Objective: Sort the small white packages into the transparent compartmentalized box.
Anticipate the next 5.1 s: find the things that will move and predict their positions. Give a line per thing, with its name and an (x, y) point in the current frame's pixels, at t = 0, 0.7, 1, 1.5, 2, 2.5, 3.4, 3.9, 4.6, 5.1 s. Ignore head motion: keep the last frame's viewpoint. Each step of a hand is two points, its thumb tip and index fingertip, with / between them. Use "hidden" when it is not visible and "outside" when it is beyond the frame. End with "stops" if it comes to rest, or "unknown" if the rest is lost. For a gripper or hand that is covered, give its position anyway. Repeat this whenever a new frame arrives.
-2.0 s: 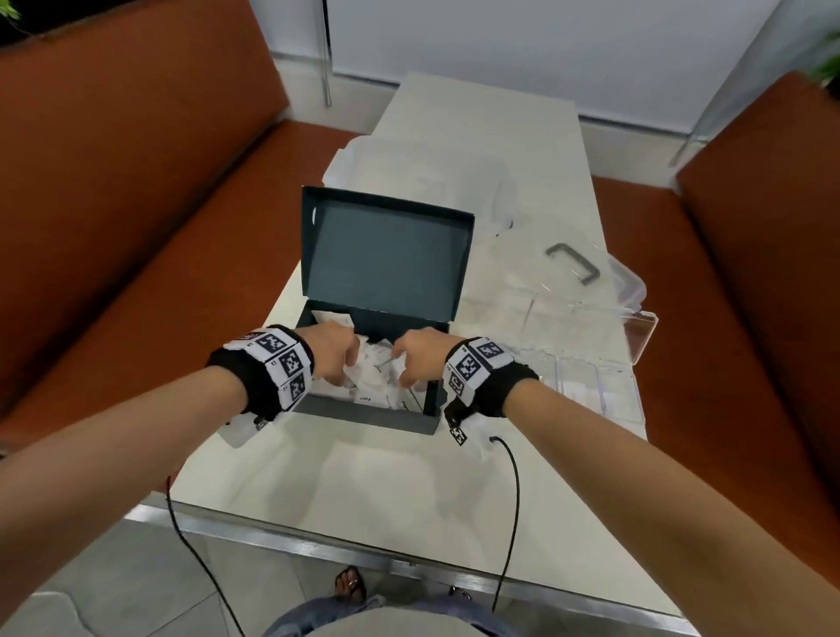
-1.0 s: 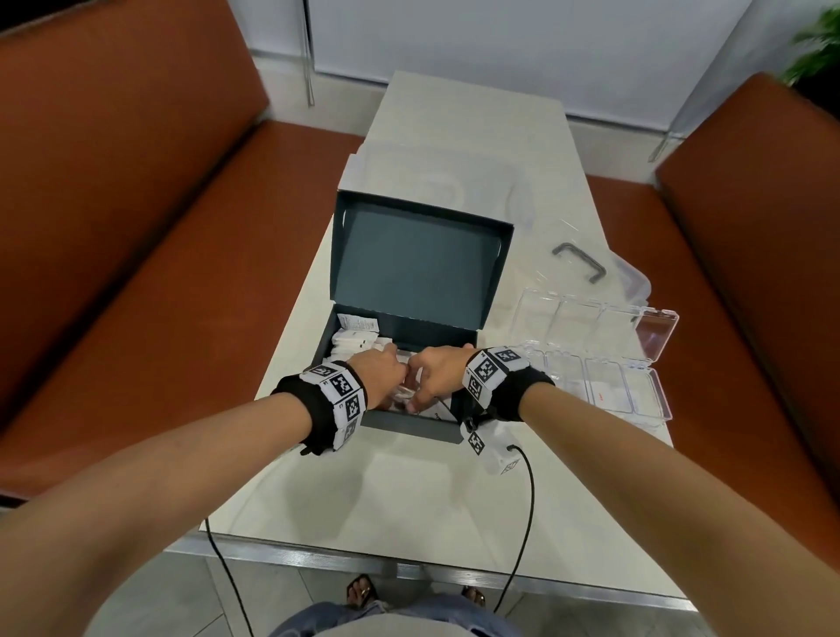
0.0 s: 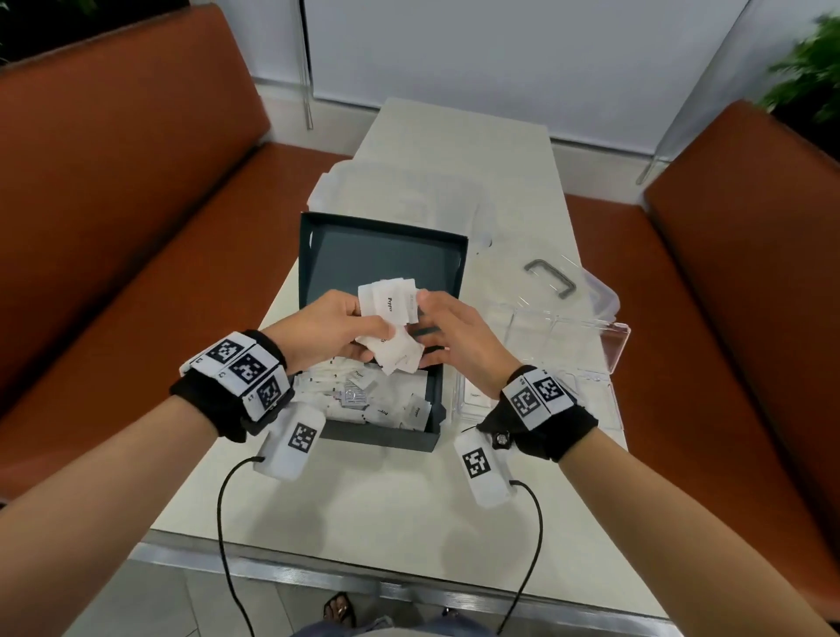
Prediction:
bunch of small white packets: (391, 322) (418, 323) (423, 324) (454, 324) (457, 332) (501, 343) (515, 359) (476, 361) (433, 365) (427, 357)
small white packet: hidden hidden hidden (498, 327) (597, 413) stops
white sugar packet with dark print: hidden hidden hidden hidden hidden hidden hidden (529, 323) (486, 358) (465, 340)
left hand: (394, 331)/(401, 330) (420, 293)/(442, 314) (428, 305)/(448, 319) (478, 329)/(479, 324) (479, 335)/(481, 332) (524, 348)/(526, 343) (522, 326)/(544, 352) (492, 325)/(505, 342) (462, 343)/(458, 362) (457, 351)/(451, 357)
right hand: (418, 295)/(405, 306) (425, 316)/(420, 313) (437, 326)/(442, 317) (512, 325)/(511, 320) (611, 356)/(609, 363) (605, 392)/(586, 395) (578, 324)/(561, 312) (546, 318)/(547, 306) (503, 348)/(495, 345) (518, 339)/(512, 333)

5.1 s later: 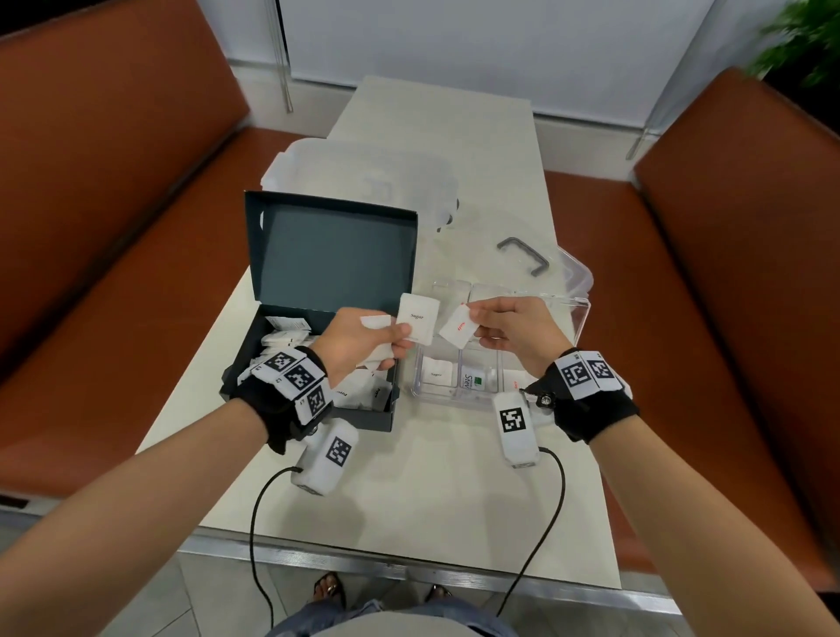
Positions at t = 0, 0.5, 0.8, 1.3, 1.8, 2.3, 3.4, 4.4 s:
bunch of small white packets: (379, 336) (404, 343) (419, 349) (414, 347) (409, 343) (384, 338) (382, 342) (415, 348)
white sugar packet with dark print: (417, 318) (443, 324) (458, 331) (453, 328) (453, 325) (438, 366) (437, 370) (441, 376)
small white packet with red print: (459, 327) (527, 362) (519, 381) stops
left hand: (409, 330)/(405, 336) (435, 334)/(430, 339) (450, 341)/(445, 343) (446, 336)/(439, 344) (441, 333)/(437, 340) (407, 323)/(408, 330) (403, 313)/(408, 328) (440, 314)/(447, 318)
right hand: (472, 315)/(467, 310) (534, 343)/(526, 342) (522, 364)/(515, 365) (529, 355)/(507, 360) (462, 312)/(456, 306) (448, 351)/(440, 350) (438, 361)/(432, 352) (473, 301)/(478, 297)

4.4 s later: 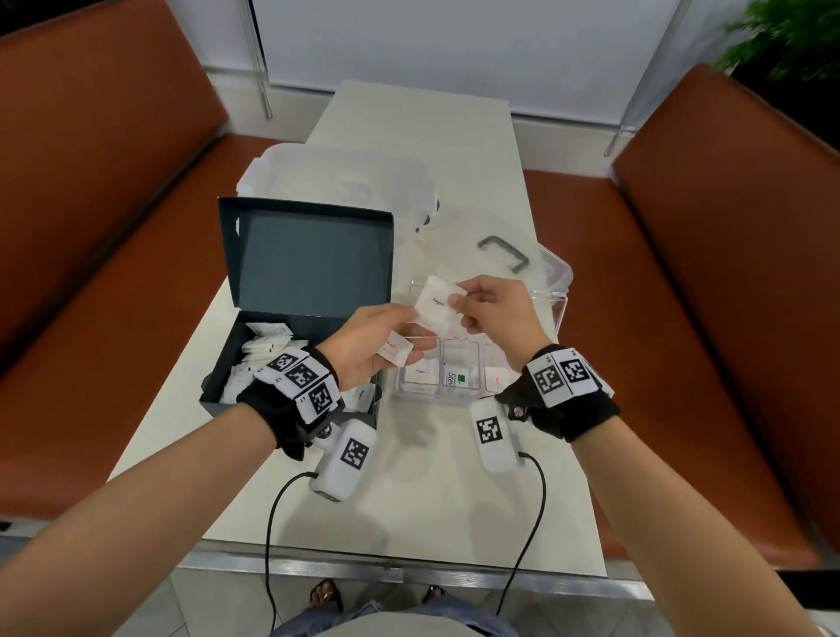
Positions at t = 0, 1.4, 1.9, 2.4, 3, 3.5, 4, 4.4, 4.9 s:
bunch of small white packets: (395, 348) (373, 341) (424, 331) (522, 353) (500, 375) (498, 379) (500, 379) hidden hidden
white sugar packet with dark print: (438, 303) (422, 369) stops
left hand: (418, 313)/(426, 317) (374, 324)/(384, 314) (430, 327)/(421, 289) (508, 330)/(501, 316) (483, 334)/(483, 322) (468, 332)/(467, 321) (430, 319)/(435, 312) (299, 353)/(303, 346) (256, 398)/(289, 362)
right hand: (450, 299)/(454, 295) (418, 360)/(413, 350) (452, 299)/(443, 295) (528, 353)/(524, 345) (513, 366)/(495, 360) (486, 378)/(488, 357) (505, 317)/(496, 315) (342, 355)/(332, 350) (306, 407)/(304, 370)

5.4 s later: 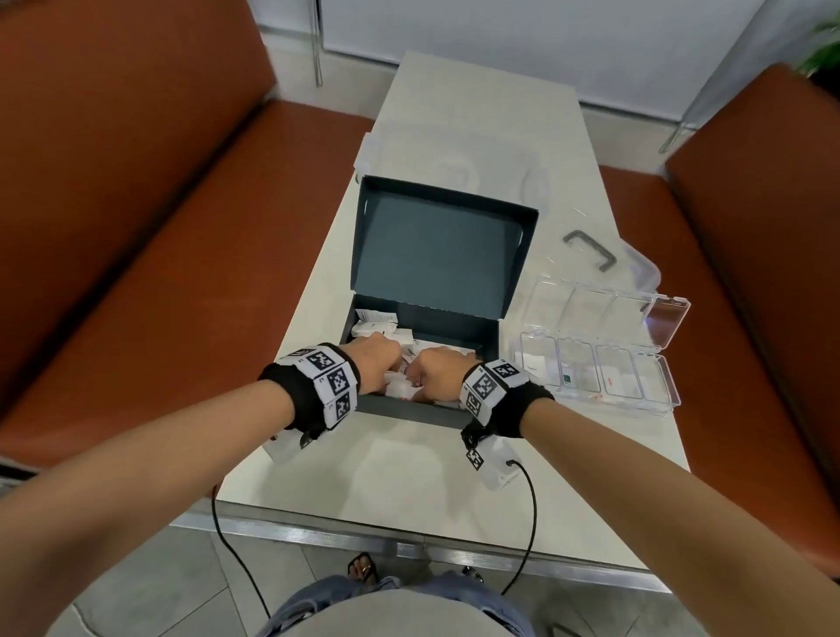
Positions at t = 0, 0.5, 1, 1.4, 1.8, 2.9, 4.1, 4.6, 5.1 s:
bunch of white packets with red print: hidden (387, 305) (483, 314) (548, 331) (615, 341) (567, 342) (595, 341) (595, 341) (585, 346)
small white packet with red print: hidden hidden hidden hidden hidden (611, 378) (641, 382) stops
left hand: (387, 380)/(390, 373) (396, 310)/(405, 298) (493, 306)/(501, 305) (577, 326)/(569, 313) (647, 334)/(628, 324) (593, 334)/(582, 325) (617, 340)/(601, 327) (619, 331)/(609, 325) (615, 333)/(606, 334)
right hand: (409, 398)/(411, 388) (448, 322)/(448, 320) (487, 324)/(502, 327) (584, 327)/(581, 316) (648, 330)/(646, 321) (623, 351)/(600, 356) (630, 322)/(630, 317) (623, 325)/(625, 321) (629, 319)/(631, 324)

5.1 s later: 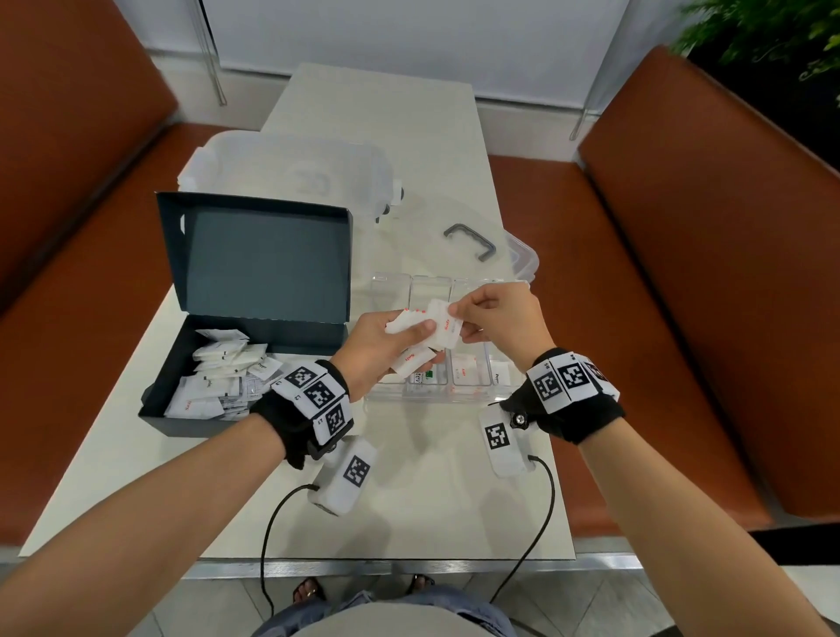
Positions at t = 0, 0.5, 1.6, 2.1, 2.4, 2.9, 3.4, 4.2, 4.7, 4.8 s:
small white packet with red print: (444, 324) (444, 328) (464, 366) stops
right hand: (451, 307)/(458, 312) (446, 312)/(443, 303) (463, 335)/(455, 341) (469, 338)/(453, 348) (470, 325)/(456, 333) (431, 346)/(437, 331) (444, 323)/(446, 322) (442, 323)/(444, 318) (447, 321)/(445, 317) (454, 315)/(452, 312)

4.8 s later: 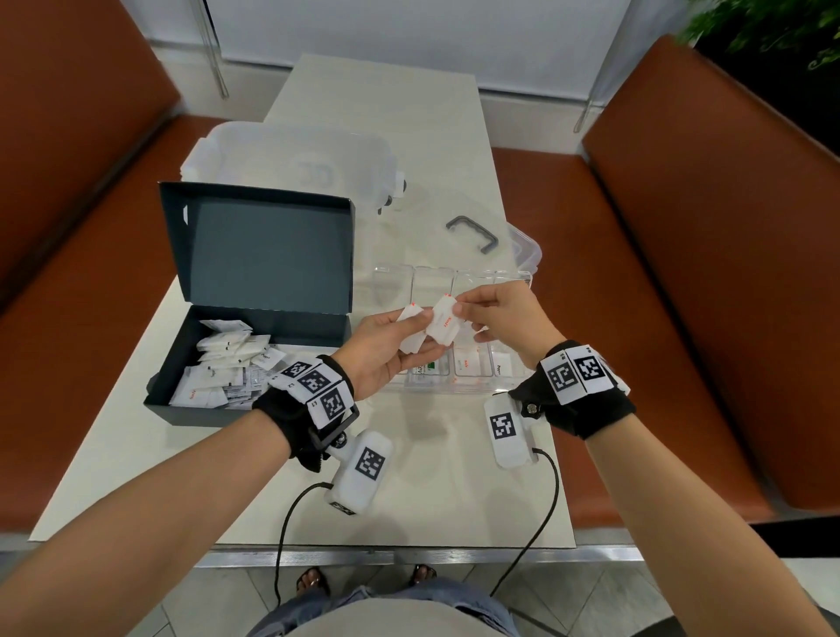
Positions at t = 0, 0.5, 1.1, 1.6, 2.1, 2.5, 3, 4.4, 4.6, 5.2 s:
bunch of white packets with red print: (412, 328) (405, 334) (404, 336) (406, 337) (428, 326) (439, 334) (448, 319) (466, 355) stops
small white packet with red print: (445, 320) (468, 352) (467, 357) (467, 358) (469, 361) (469, 361) (469, 361) hidden hidden hidden
left hand: (430, 313)/(441, 315) (422, 318)/(433, 320) (420, 320)/(432, 321) (422, 320)/(433, 322) (432, 320)/(447, 321) (447, 335)/(468, 329) (446, 321)/(461, 325) (425, 337)/(439, 334) (425, 338)/(439, 336) (358, 304)/(372, 304)
right hand: (456, 306)/(454, 303) (476, 312)/(471, 316) (467, 325)/(463, 330) (469, 334)/(461, 336) (435, 315)/(436, 302) (450, 315)/(452, 313) (456, 302)/(456, 302) (472, 328)/(463, 330) (465, 329)/(457, 326) (445, 257)/(434, 254)

